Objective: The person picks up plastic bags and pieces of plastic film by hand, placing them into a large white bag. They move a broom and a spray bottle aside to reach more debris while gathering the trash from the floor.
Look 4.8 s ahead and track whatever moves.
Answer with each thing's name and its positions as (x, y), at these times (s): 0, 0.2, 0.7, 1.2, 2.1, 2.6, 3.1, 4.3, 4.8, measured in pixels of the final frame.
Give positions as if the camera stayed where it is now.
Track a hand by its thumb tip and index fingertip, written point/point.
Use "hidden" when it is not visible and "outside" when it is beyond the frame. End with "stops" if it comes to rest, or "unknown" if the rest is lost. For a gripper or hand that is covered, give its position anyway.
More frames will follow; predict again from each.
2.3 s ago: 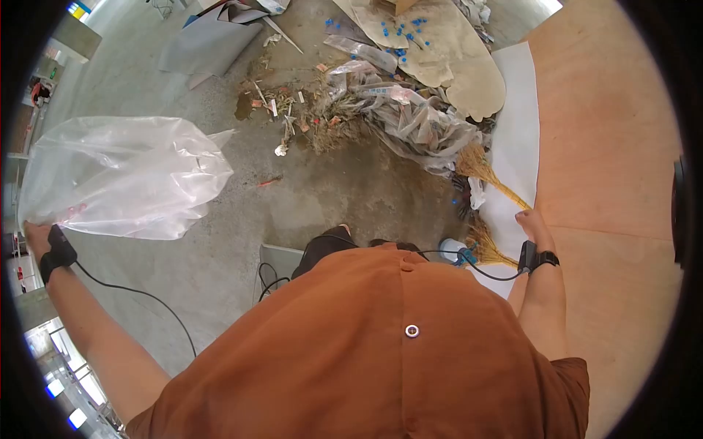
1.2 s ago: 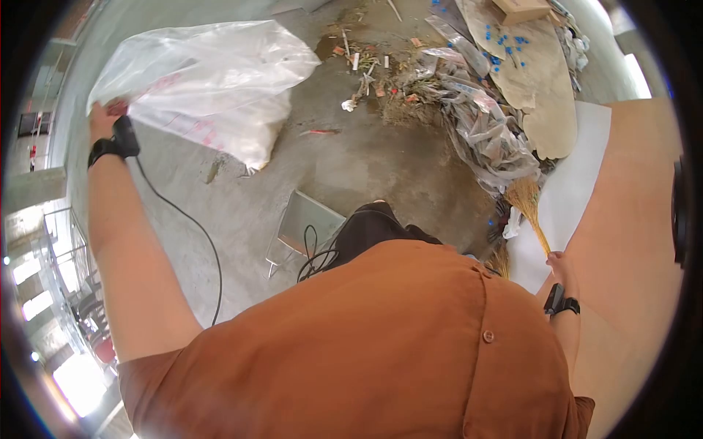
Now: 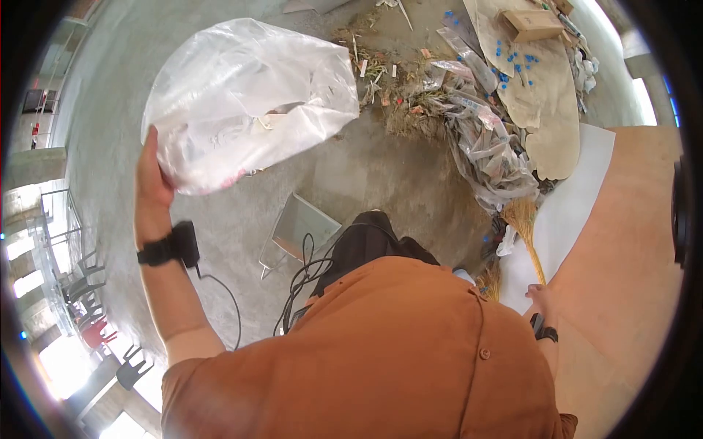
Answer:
large translucent white plastic bag with red writing: (247, 104) (258, 122) (349, 93) (443, 93) (438, 90) (443, 117) hidden (423, 125) (410, 125)
long tangled clear plastic film with printing: (483, 148) (483, 148) (483, 148) (483, 148) (483, 148) (483, 148) (481, 146) (478, 138) (470, 142)
left hand: (153, 128)/(174, 121) (165, 147)/(188, 140) (307, 90)/(323, 100) (440, 105)/(442, 121) (407, 77)/(407, 81) (437, 125)/(428, 133) unknown
right hand: (531, 288)/(529, 289) (531, 276)/(527, 279) (534, 265)/(531, 268) (555, 239)/(553, 242) (521, 223)/(521, 224) (498, 174)/(504, 178) (487, 150)/(490, 152) (473, 139)/(472, 139) (493, 154)/(493, 152)

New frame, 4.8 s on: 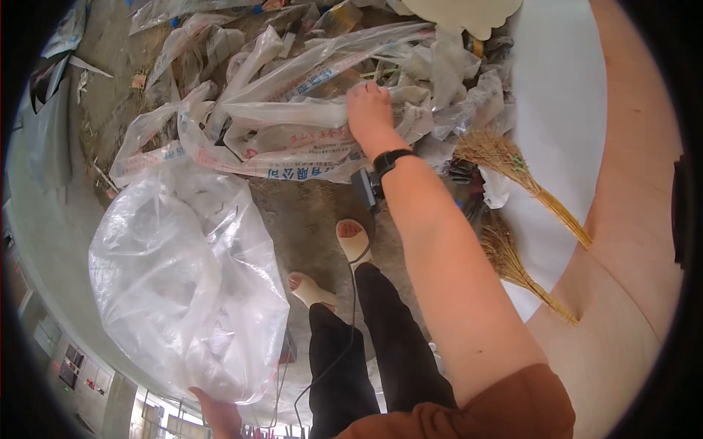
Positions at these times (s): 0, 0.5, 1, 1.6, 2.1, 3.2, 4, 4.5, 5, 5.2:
large translucent white plastic bag with red writing: (187, 285) (186, 289) (156, 333) (145, 378) (151, 387) outside outside hidden outside outside
long tangled clear plastic film with printing: (302, 121) (313, 123) (414, 121) (623, 125) hidden hidden outside outside (268, 118) (268, 118)
left hand: (202, 386)/(201, 374) (189, 387)/(201, 372) (165, 417)/(179, 396) (157, 425)/(156, 405) (148, 411)/(163, 394) outside unknown
right hand: (358, 107)/(355, 100) (386, 148)/(385, 147) (587, 177)/(579, 166) unknown

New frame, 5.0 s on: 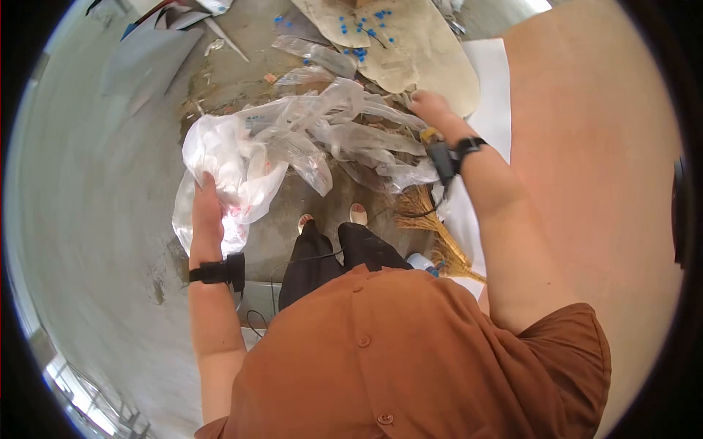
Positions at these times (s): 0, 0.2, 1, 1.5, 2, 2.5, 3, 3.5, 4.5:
large translucent white plastic bag with red writing: (228, 176) (225, 174) (289, 159) (278, 162) (261, 173) (250, 179) (249, 180) (253, 158) (220, 140)
long tangled clear plastic film with printing: (319, 132) (319, 132) (319, 132) (319, 132) (321, 143) (294, 148) (294, 158) (330, 141) (309, 120)
left hand: (205, 171)/(210, 169) (204, 172)/(209, 170) (260, 160)/(261, 170) (253, 167)/(249, 181) (239, 177)/(235, 192) (234, 183)/(229, 197) (226, 186)/(226, 200) (221, 183)/(224, 190) (208, 137)/(212, 144)
right hand: (408, 106)/(410, 104) (492, 178)/(496, 176) (477, 234)/(476, 235) (434, 172)/(432, 165) (408, 165)/(408, 166) (371, 150)/(376, 129) (370, 152)/(369, 153) (387, 120)/(387, 121) (256, 125)/(256, 125)

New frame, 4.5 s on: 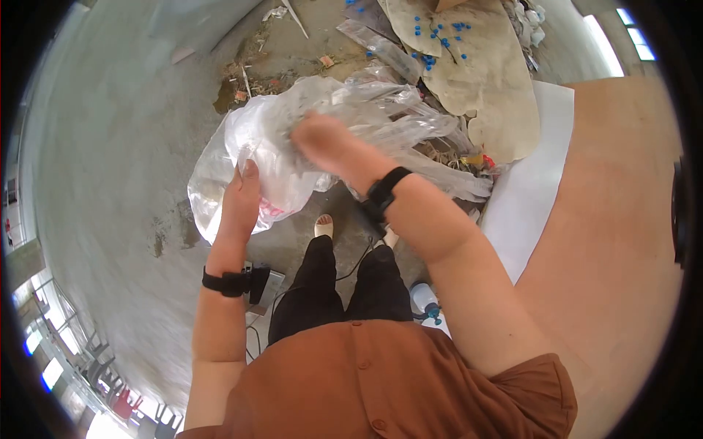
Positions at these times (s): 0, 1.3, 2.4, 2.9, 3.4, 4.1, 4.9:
large translucent white plastic bag with red writing: (264, 159) (297, 154) (338, 155) (303, 153) (283, 158) (285, 164) (291, 158)
long tangled clear plastic film with printing: (357, 119) (360, 146) (360, 146) (360, 146) (372, 142) (365, 151) (359, 128)
left hand: (250, 159)/(252, 158) (265, 139)/(272, 147) (316, 133)/(309, 132) (272, 123)/(267, 121) (248, 137)/(239, 131) (259, 148)/(240, 144) (267, 147)/(254, 138)
right hand: (310, 141)/(309, 140) (478, 264)/(479, 261) (502, 214)/(501, 212) (459, 192)/(459, 187) (463, 170)/(465, 162) (438, 184)/(438, 184) (435, 127)/(438, 115)

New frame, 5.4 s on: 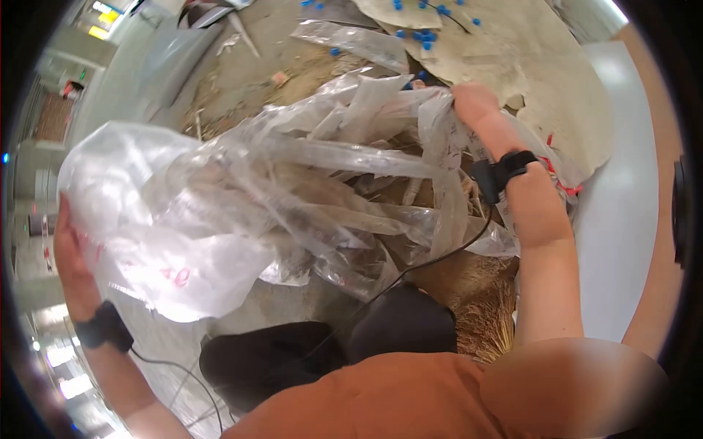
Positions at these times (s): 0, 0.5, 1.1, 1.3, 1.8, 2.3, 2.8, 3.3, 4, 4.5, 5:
large translucent white plastic bag with red writing: (154, 230) (141, 267) (121, 244) (149, 248) (172, 244) (181, 238) (175, 228) (176, 231) (140, 245) (114, 259) (142, 255)
long tangled clear plastic film with printing: (319, 170) (283, 193) (329, 169) (394, 149) (394, 149) (405, 197) (376, 193) (361, 197) (303, 181) (281, 133) (357, 192)
left hand: (66, 195)/(87, 187) (63, 208)/(87, 193) (39, 209)/(63, 192) (44, 195)/(72, 182) (54, 180)/(75, 170) (64, 154)/(92, 151) (65, 159)/(87, 148) (65, 158)/(93, 156) (44, 192)/(72, 178) (34, 207)/(58, 192) (33, 228)/(55, 212)
right hand: (460, 100)/(459, 100) (268, 43)/(273, 41) (158, 242)/(159, 229) (196, 202)/(196, 181) (547, 259)/(550, 249) (542, 245)/(540, 243) (532, 230)/(534, 224) (468, 283)/(478, 255) (393, 97)/(394, 95) (142, 201)/(144, 198) (164, 214)/(156, 209)

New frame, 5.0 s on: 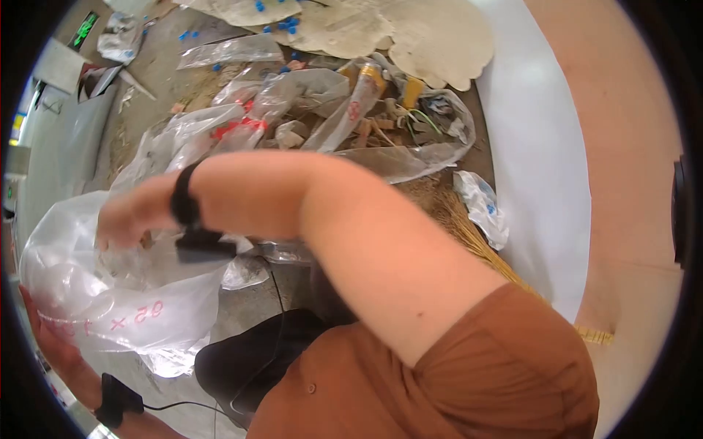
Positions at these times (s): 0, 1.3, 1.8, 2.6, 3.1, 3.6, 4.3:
large translucent white plastic bag with red writing: (115, 285) (139, 273) (143, 275) (159, 271) (143, 275) (135, 273) (153, 265)
small white plastic bag with blue and red print: (482, 209) (485, 169) (499, 119) (495, 181) (489, 188) (515, 199) (488, 215)
right hand: (121, 243)/(114, 244) (508, 165)/(510, 166) (529, 101)/(532, 101) (499, 213)/(498, 213) (477, 208)/(483, 211) (505, 221)/(506, 222) (479, 228)/(479, 231)

